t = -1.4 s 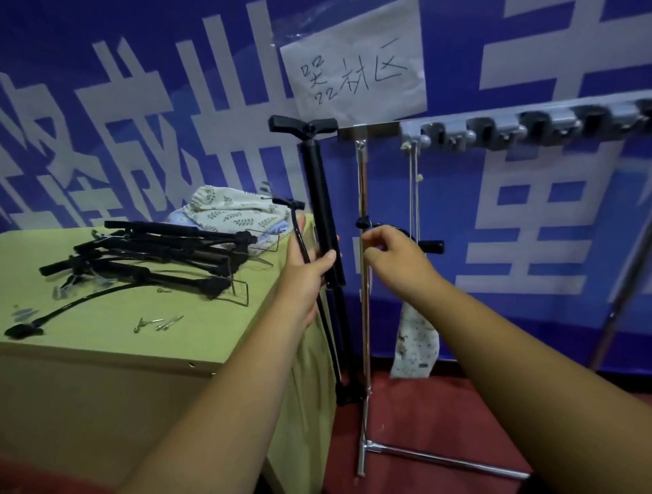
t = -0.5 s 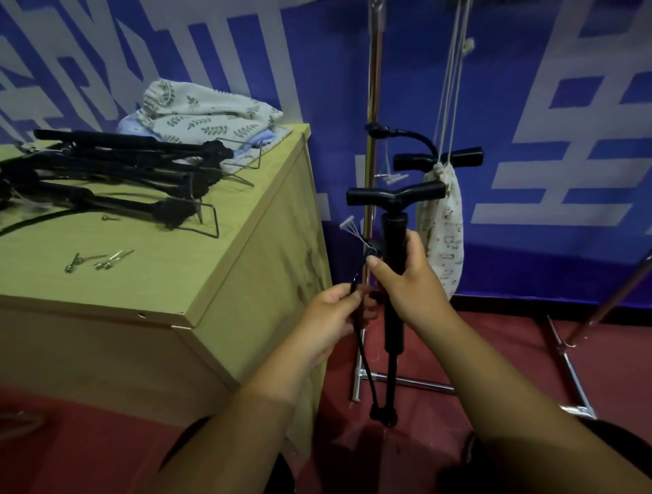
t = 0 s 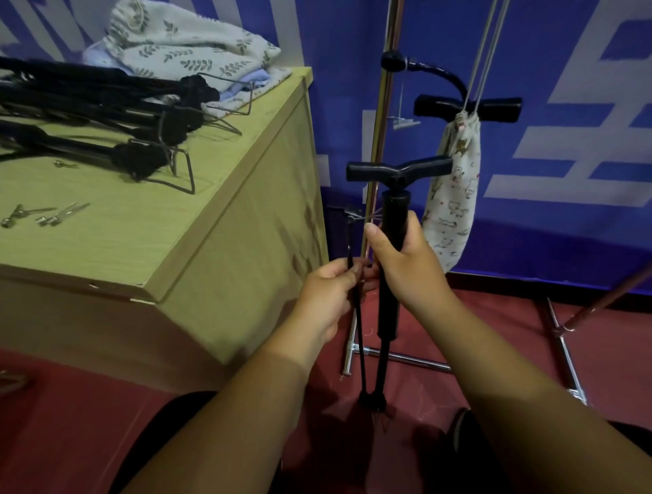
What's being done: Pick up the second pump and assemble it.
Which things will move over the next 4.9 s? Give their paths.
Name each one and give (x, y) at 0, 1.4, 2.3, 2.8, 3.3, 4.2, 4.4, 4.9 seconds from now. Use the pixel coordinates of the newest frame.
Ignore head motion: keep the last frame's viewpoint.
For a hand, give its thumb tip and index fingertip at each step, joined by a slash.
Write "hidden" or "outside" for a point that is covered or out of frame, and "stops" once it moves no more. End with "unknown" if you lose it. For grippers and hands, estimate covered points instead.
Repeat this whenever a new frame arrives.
black hand pump: (389, 280) (377, 306) (384, 313) (390, 311) (378, 322) (385, 320) (368, 335) (314, 339)
left hand: (359, 269)/(370, 267) (339, 249)/(339, 251) (337, 235)/(328, 232) (355, 264)/(352, 251) (393, 317)/(382, 294) (346, 252)/(349, 242) (329, 241)/(330, 228) (207, 178)/(217, 151)
right hand: (370, 226)/(381, 231) (349, 274)/(354, 266) (346, 287)/(354, 286) (350, 289)/(355, 284) (367, 252)/(376, 249) (371, 232)/(359, 243) (356, 224)/(344, 228) (243, 144)/(244, 157)

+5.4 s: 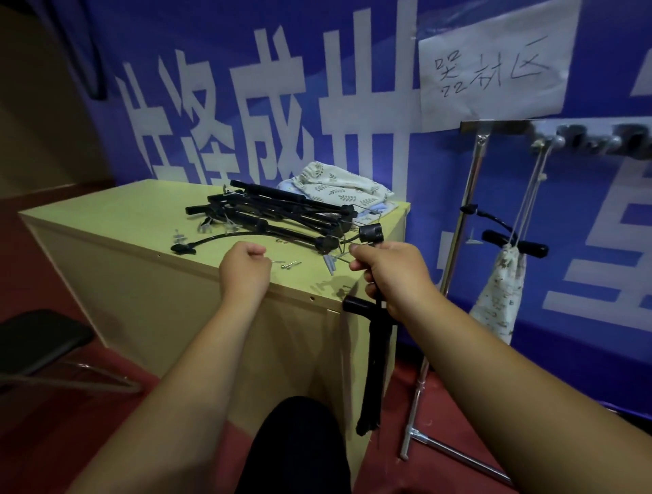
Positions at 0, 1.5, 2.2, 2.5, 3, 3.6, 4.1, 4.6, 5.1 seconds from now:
black hand pump: (379, 346) (410, 356) (471, 375) (473, 383) (462, 377) (452, 379) (455, 383) (458, 381) (451, 374)
metal inflation needle: hidden (360, 251) (427, 285) (435, 307) (427, 317) (422, 320) (423, 327) (423, 328) hidden
left hand: (262, 260)/(268, 251) (351, 232)/(357, 229) (420, 274)/(425, 277) (430, 297)/(436, 299) (424, 307)/(427, 308) (418, 311)/(423, 311) (426, 317)/(433, 325) (424, 317)/(431, 323) (468, 369)/(456, 354)
right hand: (356, 247)/(359, 259) (388, 258)/(387, 263) (452, 298)/(444, 299) (456, 317)/(449, 319) (450, 323)/(446, 323) (441, 326)/(437, 325) (447, 329)/(442, 328) (448, 328)/(444, 328) (459, 315)/(453, 311)

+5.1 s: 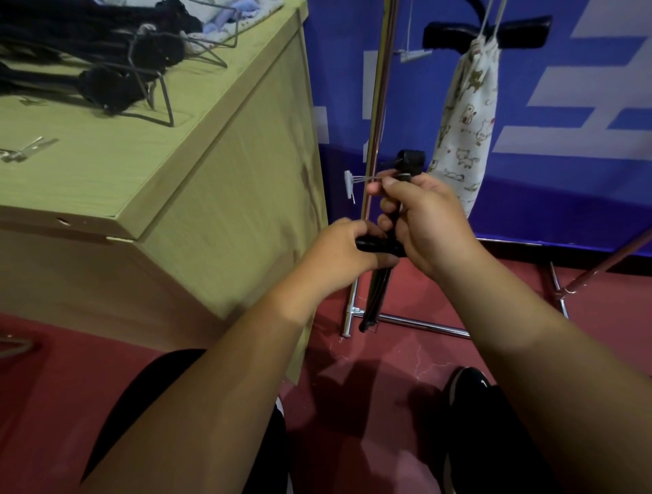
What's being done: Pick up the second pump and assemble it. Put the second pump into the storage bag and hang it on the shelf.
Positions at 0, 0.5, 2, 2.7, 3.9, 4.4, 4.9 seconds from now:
black hand pump: (380, 273) (365, 253) (376, 172) (369, 64) outside outside outside
left hand: (402, 262)/(387, 242) (378, 210)/(363, 211) (350, 257)/(364, 241) (317, 205)/(334, 192) outside/(200, 39) outside unknown
right hand: (387, 186)/(379, 181) (402, 216)/(397, 231) (356, 197)/(365, 174) (331, 107)/(352, 69) outside outside outside

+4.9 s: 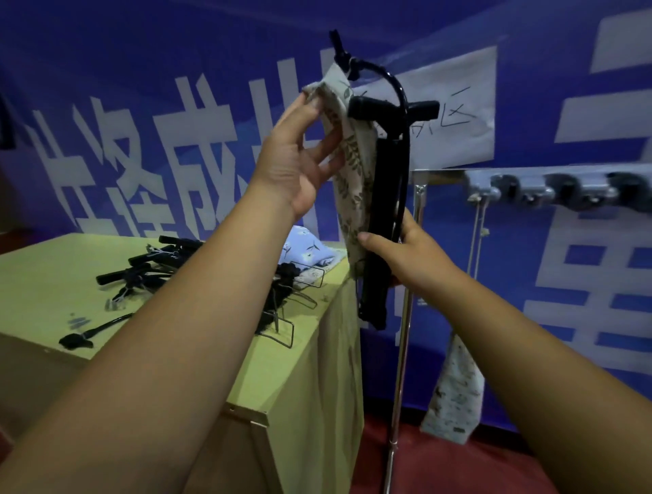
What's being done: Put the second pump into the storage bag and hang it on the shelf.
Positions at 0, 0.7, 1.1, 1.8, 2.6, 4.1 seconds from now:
black hand pump: (385, 209) (405, 348) (404, 422) (407, 411) (422, 392) (394, 460)
leaf-print drawstring bag: (351, 163) (371, 321) (368, 460) (380, 461) outside outside
left hand: (322, 110)/(326, 96) (376, 372)/(387, 367) (359, 409)/(365, 400) (380, 431)/(384, 428) (388, 445)/(371, 459) (372, 428)/(383, 423)
right hand: (362, 232)/(370, 203) (382, 364)/(388, 344) (386, 446)/(392, 423) (391, 430)/(396, 411) (395, 413)/(402, 398) (415, 480)/(408, 454)

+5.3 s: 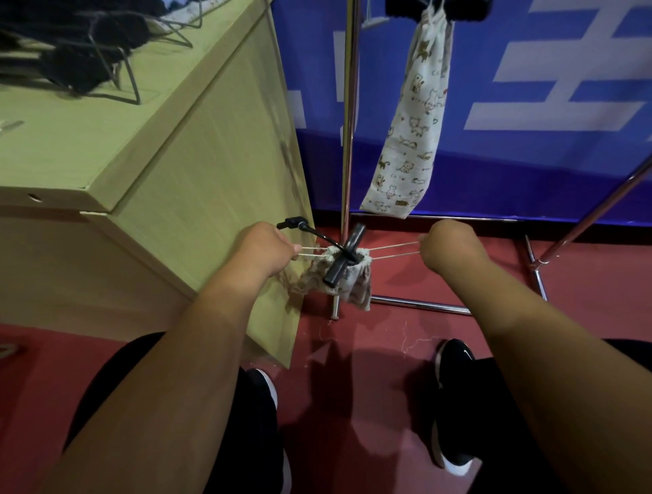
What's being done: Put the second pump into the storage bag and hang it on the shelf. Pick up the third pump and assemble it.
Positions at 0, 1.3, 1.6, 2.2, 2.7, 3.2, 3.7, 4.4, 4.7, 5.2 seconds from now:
black hand pump: (345, 260) (346, 275) (341, 287) (376, 270) (438, 191) (485, 87) (490, 26) (468, 64) (525, 39) (525, 39)
leaf-print drawstring bag: (341, 280) (327, 292) (319, 319) (379, 330) (502, 303) (620, 98) (609, 19) (528, 89) (556, 24) (556, 24)
left hand: (300, 246)/(296, 252) (327, 213)/(345, 204) (332, 206)/(336, 216) (379, 191)/(394, 180) outside outside outside outside outside outside
right hand: (430, 242)/(433, 252) (346, 179)/(337, 208) (333, 185)/(346, 230) (385, 152)/(393, 177) outside outside outside outside outside outside/(31, 2)

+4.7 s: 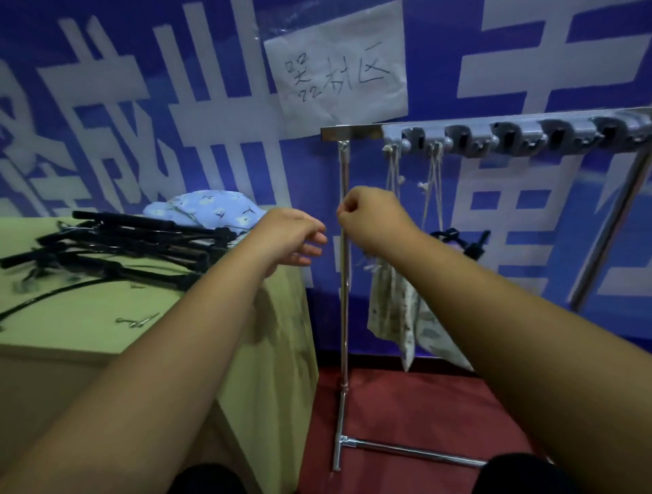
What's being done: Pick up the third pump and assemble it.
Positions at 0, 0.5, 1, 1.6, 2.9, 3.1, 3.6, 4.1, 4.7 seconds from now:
black hand pump: (110, 270) (110, 270) (116, 271) (113, 255) (77, 217) (47, 237) (5, 252) outside outside
left hand: (321, 227)/(323, 232) (148, 261)/(158, 264) (119, 286)/(122, 287) (91, 258)/(103, 257) (37, 204)/outside outside outside outside outside
right hand: (347, 208)/(345, 219) (186, 258)/(191, 263) (167, 284)/(175, 278) (132, 262)/(147, 265) (125, 252)/(125, 262) (104, 263)/(106, 271) (64, 279)/(62, 291) (62, 288)/(58, 298) (50, 274)/(44, 286)

